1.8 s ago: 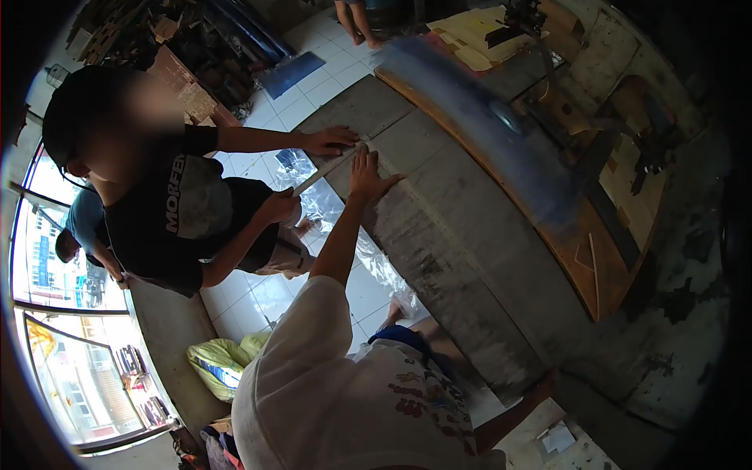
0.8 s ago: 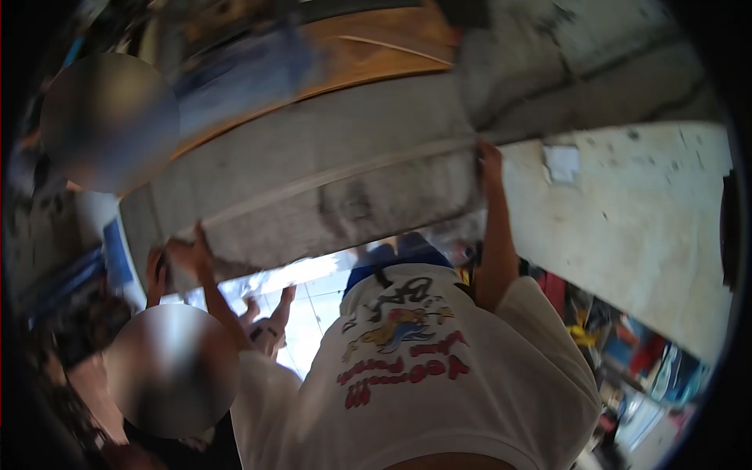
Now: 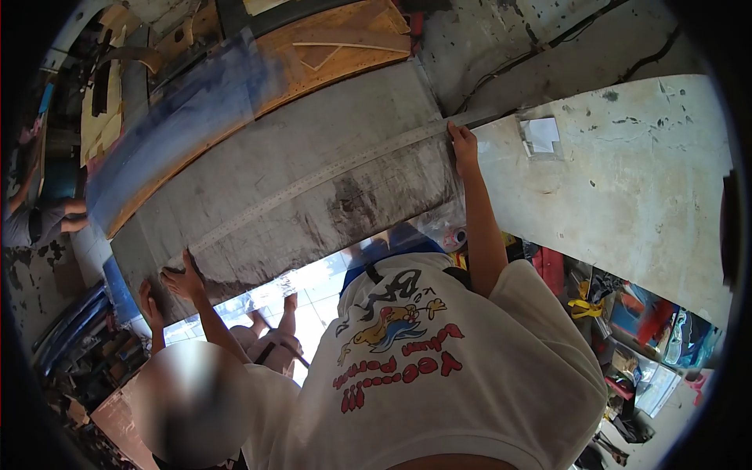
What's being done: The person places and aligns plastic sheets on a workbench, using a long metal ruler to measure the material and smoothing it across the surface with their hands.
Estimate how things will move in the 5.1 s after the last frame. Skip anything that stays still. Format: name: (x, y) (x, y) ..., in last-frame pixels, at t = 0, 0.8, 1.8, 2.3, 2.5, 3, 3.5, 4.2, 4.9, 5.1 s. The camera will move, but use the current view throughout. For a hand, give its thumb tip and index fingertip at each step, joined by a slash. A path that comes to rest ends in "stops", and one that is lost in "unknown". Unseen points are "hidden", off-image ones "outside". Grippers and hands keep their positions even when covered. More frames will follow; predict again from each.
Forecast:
long metal ruler: (331, 172) (269, 200) (302, 182) (325, 173) (329, 172) (306, 176) (277, 191) (267, 188) (294, 164) (268, 191)
clear plastic sheet: (334, 186) (269, 233) (298, 212) (332, 191) (338, 188) (302, 208) (272, 226) (264, 225) (299, 190) (265, 225)
left hand: (186, 253)/(160, 270) (180, 258)/(157, 277) (190, 254)/(177, 273) (191, 252)/(170, 265) (191, 252)/(173, 263) (196, 251)/(181, 248) (186, 250)/(169, 264) (179, 258)/(156, 277) unknown
right hand: (450, 122)/(450, 134) (452, 125)/(444, 118) (455, 126)/(457, 118) (450, 124)/(449, 133) (450, 122)/(450, 135) (462, 128)/(454, 120) (453, 123)/(449, 114) (455, 121)/(452, 116) (448, 124)/(446, 119) (448, 122)/(445, 118)

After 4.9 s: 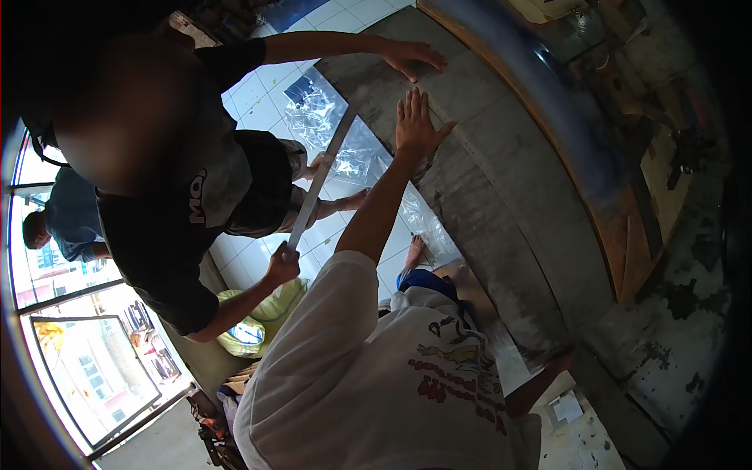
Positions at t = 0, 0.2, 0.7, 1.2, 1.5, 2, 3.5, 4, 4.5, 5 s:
long metal ruler: (517, 211) (518, 212) (511, 216) (509, 214) (509, 217) (521, 224) (605, 177) (605, 177) (602, 173) (592, 153)
clear plastic sheet: (496, 221) (497, 221) (492, 225) (491, 225) (491, 227) (505, 232) (530, 253) (521, 244) (529, 243) (529, 229)
right hand: (575, 346)/(574, 340) (576, 346)/(574, 339) (576, 346)/(573, 341) (575, 348)/(574, 341) (576, 347)/(574, 342) (585, 358)/(583, 353) (564, 353)/(570, 356) (575, 360)/(572, 359) (622, 287)/(642, 281) (638, 278)/(652, 261)

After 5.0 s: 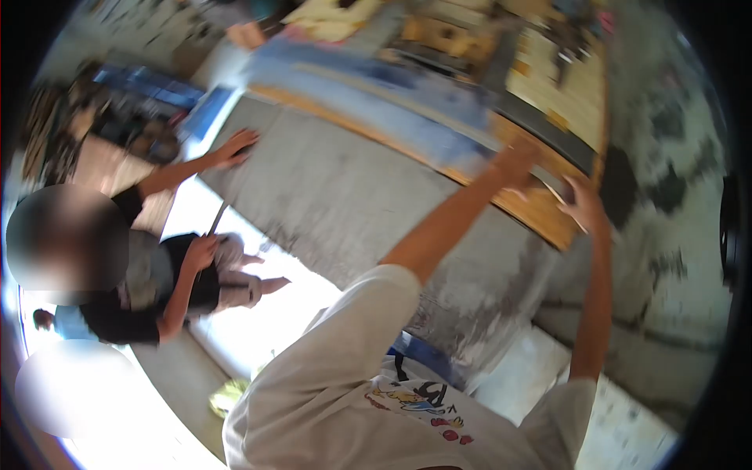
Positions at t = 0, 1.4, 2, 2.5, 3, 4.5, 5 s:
long metal ruler: (441, 116) (170, 116) stops
clear plastic sheet: (382, 229) (377, 245) (288, 237) (220, 187) (184, 157) (221, 151) (221, 163)
left hand: (536, 193)/(543, 154) (260, 181)/(247, 173) (242, 182)/(237, 170) unknown
right hand: (565, 204)/(570, 174) (504, 343)/(511, 343) (476, 309)/(509, 278) unknown

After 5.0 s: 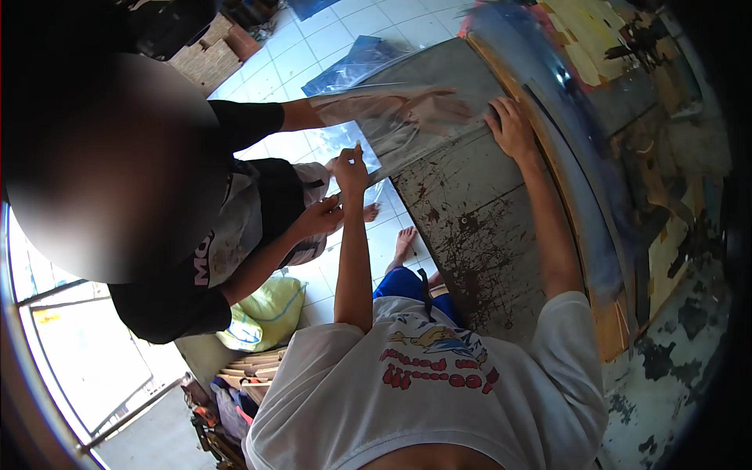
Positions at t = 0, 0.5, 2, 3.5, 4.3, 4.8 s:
clear plastic sheet: (405, 117) (405, 119) (410, 119) (394, 127) (486, 259) (510, 295)
left hand: (360, 145)/(357, 152) (364, 151)/(361, 151) (366, 154)/(370, 161) (392, 177)/(386, 176) (408, 252)/(411, 240) (400, 203)/(397, 193)
right hand: (490, 114)/(496, 103) (492, 113)/(496, 104) (496, 114)/(495, 105) (431, 137)/(428, 150) (553, 342)/(548, 338) (551, 382)/(545, 380)

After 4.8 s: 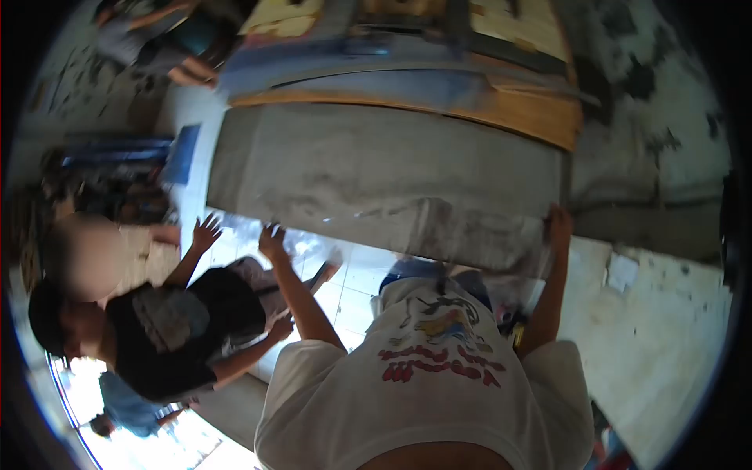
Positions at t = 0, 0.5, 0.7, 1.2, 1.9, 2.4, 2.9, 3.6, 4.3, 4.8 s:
long metal ruler: (435, 67) (435, 67) (435, 67) (435, 67) (435, 67) (435, 67) (435, 67) (435, 67) (430, 66) (418, 170)
clear plastic sheet: (399, 194) (425, 197) (412, 198) (391, 197) (393, 193) (442, 189) (459, 203) (431, 193) (409, 191) (398, 198)
left hand: (273, 226)/(270, 222) (275, 230)/(278, 224) (270, 227)/(281, 223) (250, 222)/(254, 220) (297, 155)/(284, 140) (334, 126)/(317, 115) (542, 304)/(558, 282) (461, 216)/(447, 195) (288, 179)/(264, 180) (264, 185)/(253, 181)
right hand: (553, 207)/(550, 213) (570, 209)/(563, 216) (571, 200)/(565, 206) (570, 194)/(571, 197) (568, 194)/(573, 196) (570, 180)/(576, 180) (561, 155)/(554, 163) (570, 130)/(575, 124) (533, 87)/(533, 72) (551, 204)/(555, 185)

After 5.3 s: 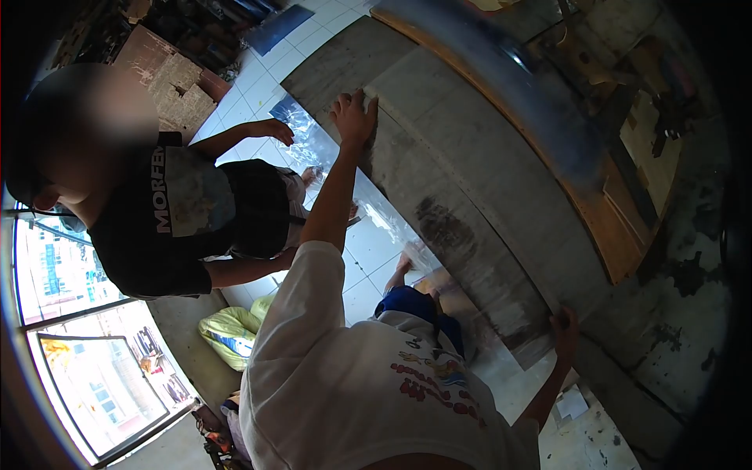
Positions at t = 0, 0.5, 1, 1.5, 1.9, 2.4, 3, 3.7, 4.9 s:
long metal ruler: (476, 200) (476, 199) (484, 225) (492, 240) (492, 239) (490, 237) (495, 193) (519, 178) (519, 196)
clear plastic sheet: (464, 206) (464, 205) (496, 233) (515, 260) (513, 258) (511, 256) (476, 204) (482, 203) (514, 241)
left hand: (375, 102)/(361, 91) (378, 99)/(362, 88) (379, 98)/(363, 88) (381, 97)/(364, 86) (380, 97)/(363, 86) (380, 97)/(364, 87) (399, 78)/(388, 69) (429, 60)/(412, 50) (424, 60)/(409, 50)
right hand: (553, 320)/(565, 309) (552, 317)/(563, 306) (558, 327)/(576, 325) (573, 342)/(566, 341) (571, 341)/(565, 340) (570, 342)/(565, 341) (588, 331)/(587, 324) (598, 314)/(595, 312) (601, 308)/(592, 312)

